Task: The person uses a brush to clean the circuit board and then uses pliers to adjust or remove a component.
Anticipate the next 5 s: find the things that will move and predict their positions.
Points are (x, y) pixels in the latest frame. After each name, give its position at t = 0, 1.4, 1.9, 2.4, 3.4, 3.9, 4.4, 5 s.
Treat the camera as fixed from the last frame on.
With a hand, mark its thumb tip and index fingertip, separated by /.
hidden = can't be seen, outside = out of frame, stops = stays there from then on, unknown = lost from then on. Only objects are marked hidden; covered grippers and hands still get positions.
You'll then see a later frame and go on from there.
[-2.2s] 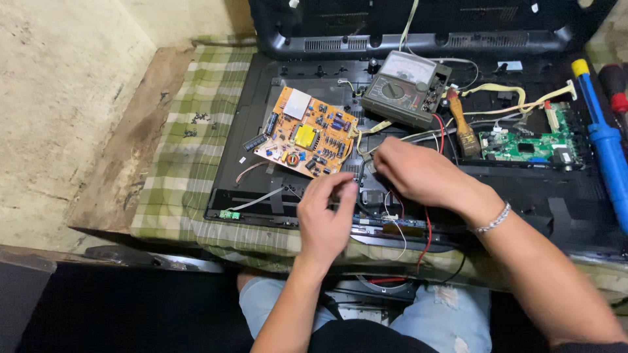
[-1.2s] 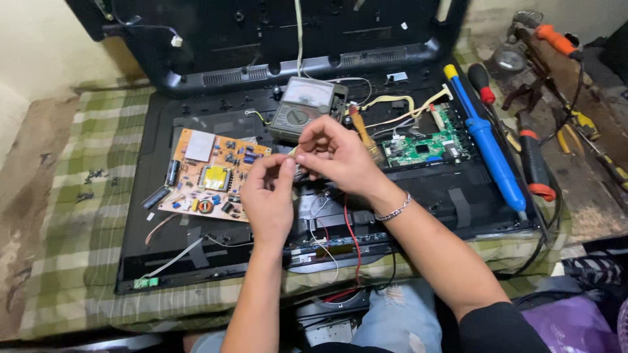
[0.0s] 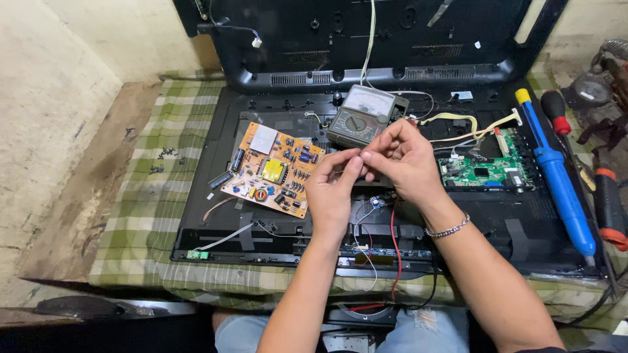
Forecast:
orange and black utility knife: (608, 204) hidden (427, 165) hidden hidden hidden hidden (460, 170)
tiny electronic component: (361, 154) (333, 129) (335, 131) (339, 133) (340, 129) (343, 133) (346, 138) (349, 143)
left hand: (361, 158)/(356, 149) (326, 131)/(330, 132) (328, 133)/(332, 131) (331, 133)/(333, 133) (334, 129)/(341, 131) (340, 134)/(346, 136) (343, 137)/(348, 140) (349, 146)/(354, 149)
right hand: (364, 155)/(383, 144) (346, 127)/(340, 115) (347, 136)/(337, 128) (351, 132)/(343, 129) (353, 131)/(345, 130) (358, 135)/(352, 130) (397, 115)/(396, 113) (358, 149)/(354, 142)

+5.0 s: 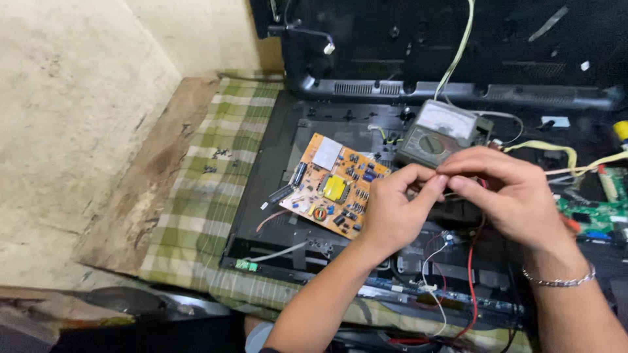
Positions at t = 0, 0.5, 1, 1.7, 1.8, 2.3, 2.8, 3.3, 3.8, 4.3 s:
orange circuit board: (334, 185) (340, 188) (341, 171) (342, 166) stops
left hand: (443, 181)/(445, 183) (319, 171)/(299, 177) (321, 151)/(312, 142) (319, 150)/(312, 141) (319, 149)/(313, 141) (318, 153)/(314, 144) stops
right hand: (451, 183)/(445, 174) (428, 170)/(420, 159) (371, 149)/(363, 151) (367, 158)/(366, 157) (368, 159)/(367, 158) (364, 163)/(366, 161) (363, 166)/(368, 164) (363, 167)/(368, 166) (366, 166)/(369, 164) (362, 165)/(360, 160)

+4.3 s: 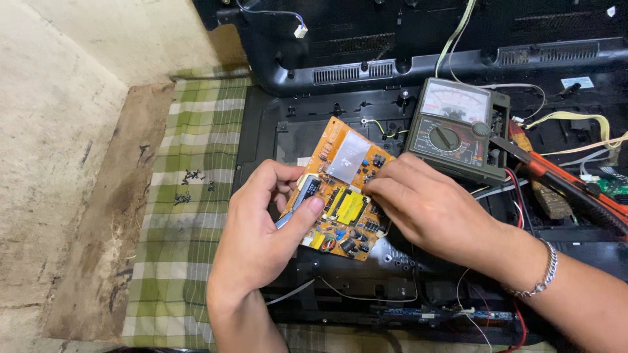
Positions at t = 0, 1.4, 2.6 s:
left hand: (316, 200)/(308, 184) (314, 201)/(310, 182) (310, 188)/(308, 176)
right hand: (373, 198)/(368, 191) (372, 190)/(372, 190) (385, 194)/(378, 176)

